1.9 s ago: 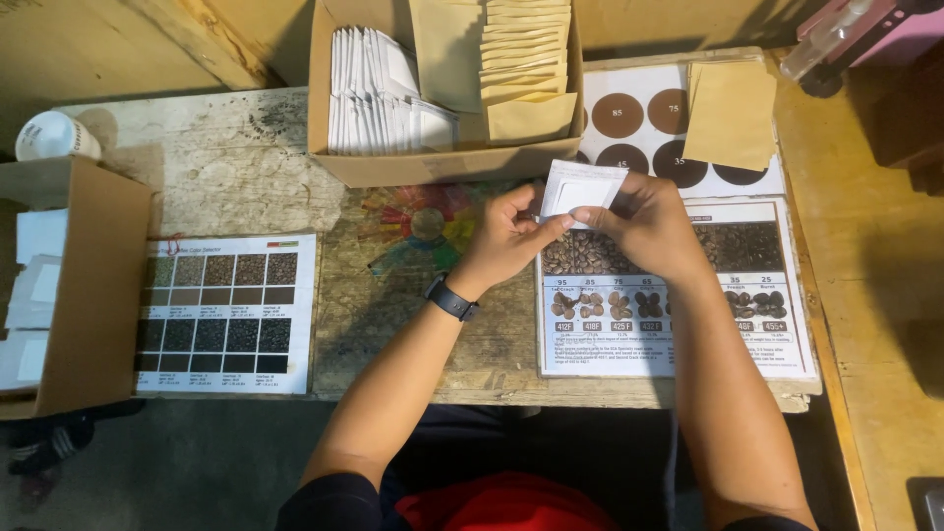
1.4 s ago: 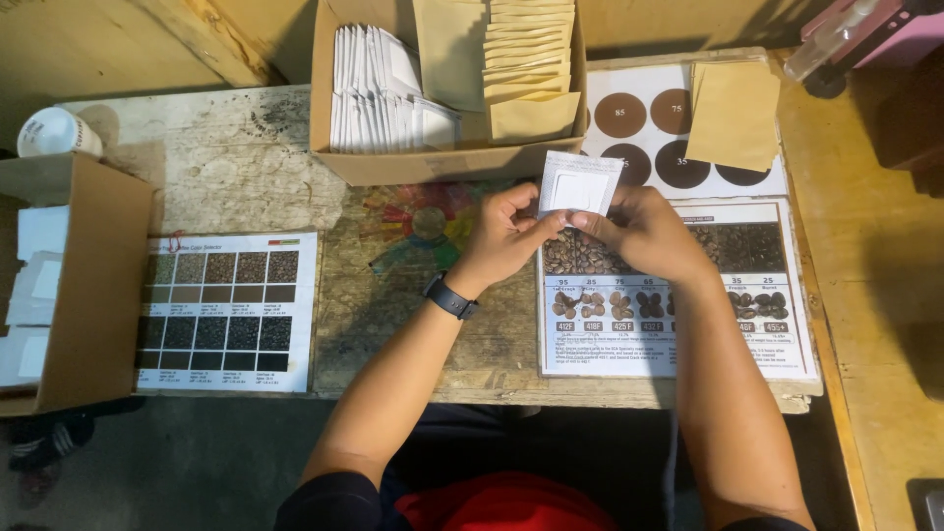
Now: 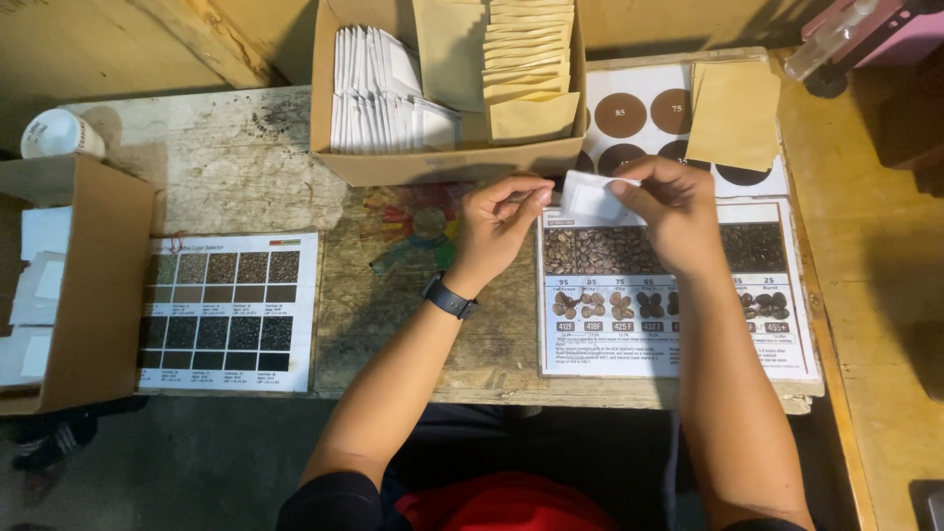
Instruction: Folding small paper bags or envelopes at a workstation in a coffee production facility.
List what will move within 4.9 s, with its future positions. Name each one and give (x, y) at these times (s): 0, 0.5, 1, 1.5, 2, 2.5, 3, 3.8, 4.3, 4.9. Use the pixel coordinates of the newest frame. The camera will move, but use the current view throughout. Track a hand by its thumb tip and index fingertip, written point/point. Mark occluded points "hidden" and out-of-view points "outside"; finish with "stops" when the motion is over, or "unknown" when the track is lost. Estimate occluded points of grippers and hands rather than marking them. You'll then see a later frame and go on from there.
white drip coffee filter bag: (597, 199) (585, 200) (583, 218) (588, 216) (576, 216) (579, 222) (575, 246) (553, 227) (536, 211) (627, 231)
small kraft paper envelope: (736, 117) (736, 117) (736, 117) (736, 117) (729, 115) (729, 113) (667, 192) (534, 210) (506, 183) (505, 212)
left hand: (544, 197)/(548, 189) (564, 209)/(554, 178) (562, 210)/(568, 197) (567, 214)/(569, 205) (557, 212)/(560, 205) (563, 217)/(562, 216) (570, 242)/(572, 242) (540, 218)/(541, 214) (514, 197)/(513, 193) (510, 184)/(509, 177)
right hand: (610, 185)/(608, 189) (598, 207)/(603, 200) (592, 213)/(598, 203) (600, 210)/(605, 203) (731, 181)/(730, 119) (751, 167)/(731, 157) (662, 188)/(660, 180) (559, 252)/(571, 234) (514, 216)/(524, 205) (630, 196)/(600, 200)

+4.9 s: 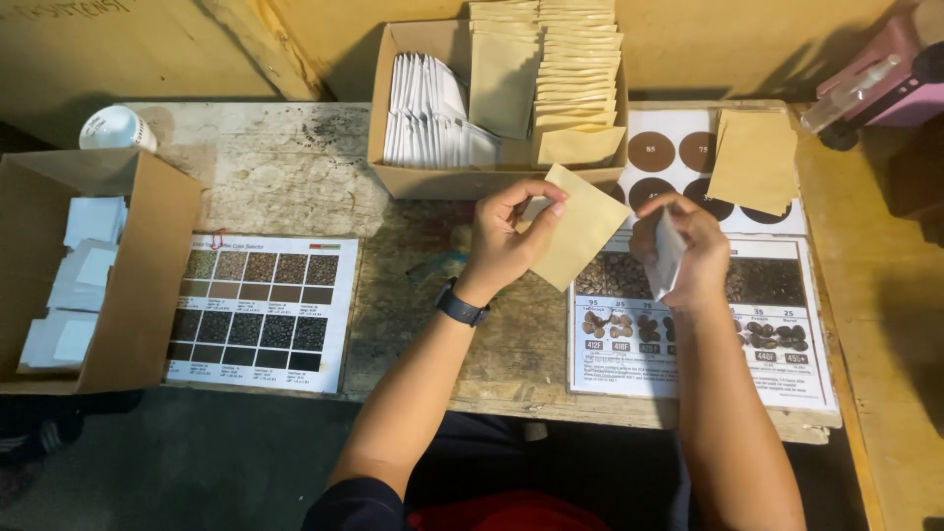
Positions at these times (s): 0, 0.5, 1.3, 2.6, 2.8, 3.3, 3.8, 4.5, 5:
white drip coffee filter bag: (665, 255) (628, 266) (615, 291) (611, 277) (616, 277) (611, 284) (610, 291) (621, 307) (628, 297)
small kraft paper envelope: (572, 226) (578, 218) (580, 209) (581, 224) (580, 227) (559, 210) (562, 205) (579, 236) (578, 240)
left hand: (566, 204)/(565, 197) (565, 195)/(559, 194) (594, 220)/(583, 232) (580, 236)/(574, 253) (583, 238)/(573, 256) (582, 231)/(580, 250) (588, 229)/(582, 249) (570, 238)/(582, 176) (551, 269)/(586, 193)
right hand: (670, 223)/(642, 225) (608, 221)/(604, 223) (601, 236)/(584, 233) (599, 243)/(593, 254) (607, 242)/(604, 248) (602, 238)/(586, 246) (587, 260)/(567, 233) (585, 256)/(574, 259) (617, 247)/(574, 240)

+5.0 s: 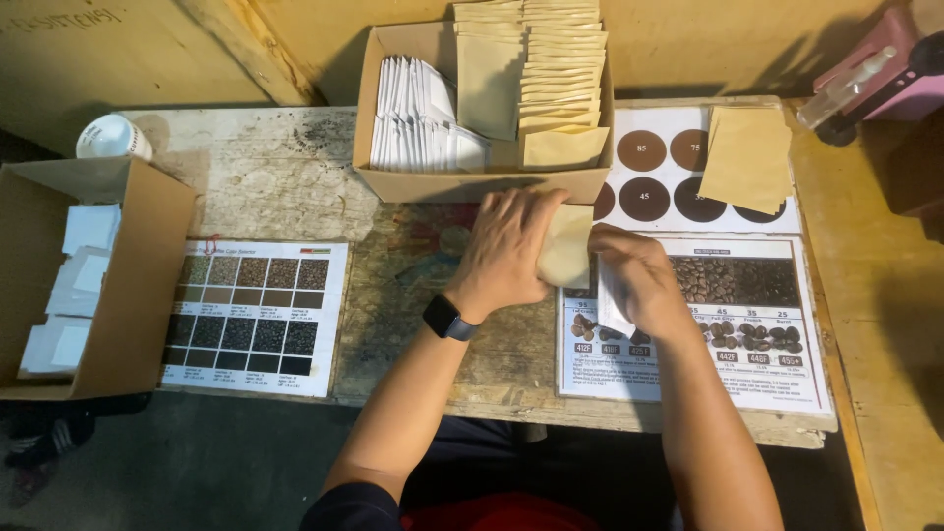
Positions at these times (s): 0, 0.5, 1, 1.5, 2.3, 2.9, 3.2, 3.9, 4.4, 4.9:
white drip coffee filter bag: (612, 299) (618, 261) (613, 258) (609, 274) (611, 277) (615, 279) (617, 282) (610, 280) (600, 277) (576, 292)
small kraft paper envelope: (558, 243) (547, 243) (549, 244) (561, 256) (564, 256) (568, 257) (572, 259) (569, 231) (558, 199) (518, 222)
left hand: (538, 272)/(569, 194) (530, 272)/(560, 191) (526, 267)/(561, 193) (543, 288)/(576, 212) (537, 280)/(574, 222) (546, 276)/(579, 218) (547, 270)/(584, 220) (537, 221)/(576, 178) (515, 210)/(471, 177) (556, 239)/(544, 170)
right hand: (601, 249)/(558, 242) (630, 228)/(625, 215) (617, 229)/(620, 213) (600, 228)/(606, 223) (596, 234)/(600, 227) (597, 242)/(607, 234) (596, 244)/(609, 232) (612, 248)/(606, 248) (605, 230)/(592, 225) (565, 246)/(562, 246)

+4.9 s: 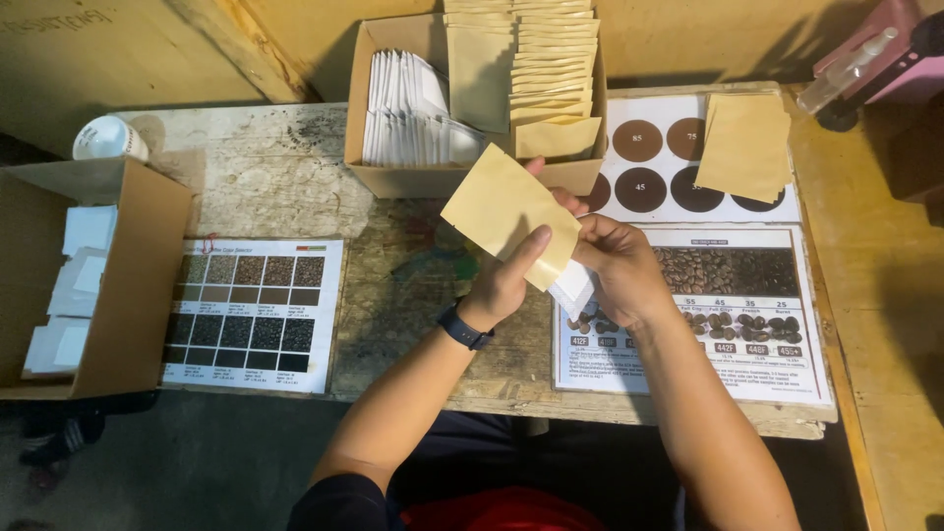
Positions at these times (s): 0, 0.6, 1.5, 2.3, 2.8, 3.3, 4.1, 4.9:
white drip coffee filter bag: (571, 285) (562, 262) (557, 259) (536, 254) (544, 258) (558, 262) (544, 255) (555, 242)
small kraft paper envelope: (510, 215) (499, 207) (504, 192) (481, 194) (493, 201) (509, 205) (497, 197) (495, 207)
left hand: (547, 231)/(536, 162) (548, 209)/(520, 155) (549, 251)/(557, 215) (505, 209)/(508, 140) (536, 237)/(542, 157) (540, 239)/(549, 159) (534, 229)/(536, 157) (537, 213)/(537, 165)
right hand: (559, 239)/(557, 239) (565, 230)/(572, 214) (554, 250)/(548, 229) (547, 252)/(535, 257) (551, 248)/(542, 252) (555, 250)/(542, 248) (550, 245)/(542, 249) (555, 244)/(548, 233)

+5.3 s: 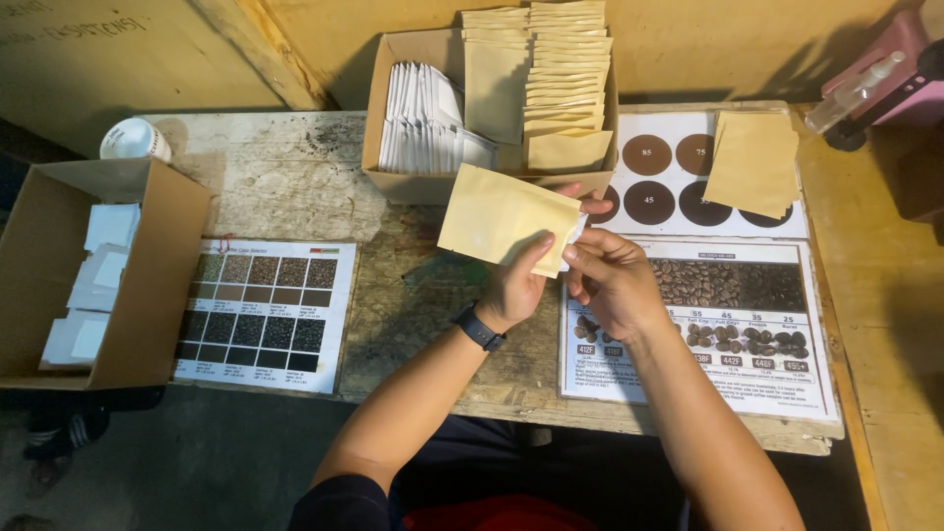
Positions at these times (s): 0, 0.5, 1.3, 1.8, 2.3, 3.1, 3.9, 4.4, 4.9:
small kraft paper envelope: (509, 220) (508, 211) (517, 216) (517, 217) (522, 217) (527, 222) (546, 228) (527, 222) (580, 186)
left hand: (562, 224)/(577, 191) (512, 213)/(535, 159) (524, 220)/(553, 169) (528, 221)/(555, 171) (515, 222)/(536, 153) (540, 229)/(570, 174) (552, 247)/(563, 173) (565, 219)/(584, 188) (549, 214)/(542, 192)
right hand: (564, 251)/(563, 234) (568, 247)/(560, 240) (574, 247)/(568, 239) (573, 250)/(567, 240) (567, 250)/(556, 241) (568, 246)/(557, 238) (574, 244)/(574, 235) (567, 257)/(543, 241) (641, 216)/(647, 203)

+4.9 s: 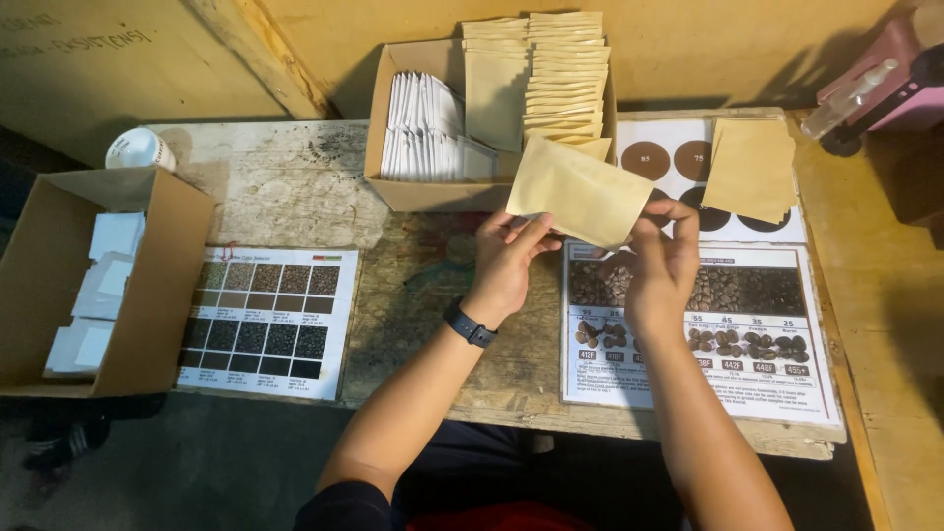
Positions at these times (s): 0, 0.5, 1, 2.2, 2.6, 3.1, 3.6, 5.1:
small kraft paper envelope: (580, 192) (591, 220) (587, 227) (567, 245) (569, 235) (565, 253) (573, 253) (580, 246)
left hand: (550, 219)/(542, 198) (578, 246)/(570, 222) (557, 225)/(558, 206) (574, 241)/(567, 227) (560, 217)/(558, 217) (560, 226)/(552, 243) (561, 228)/(560, 241) (570, 227)/(567, 235)
right hand: (641, 221)/(647, 208) (600, 220)/(614, 211) (603, 227)/(629, 193) (574, 248)/(577, 246) (577, 243)/(580, 228) (607, 233)/(592, 261) (587, 233)/(579, 247) (599, 233)/(595, 236)

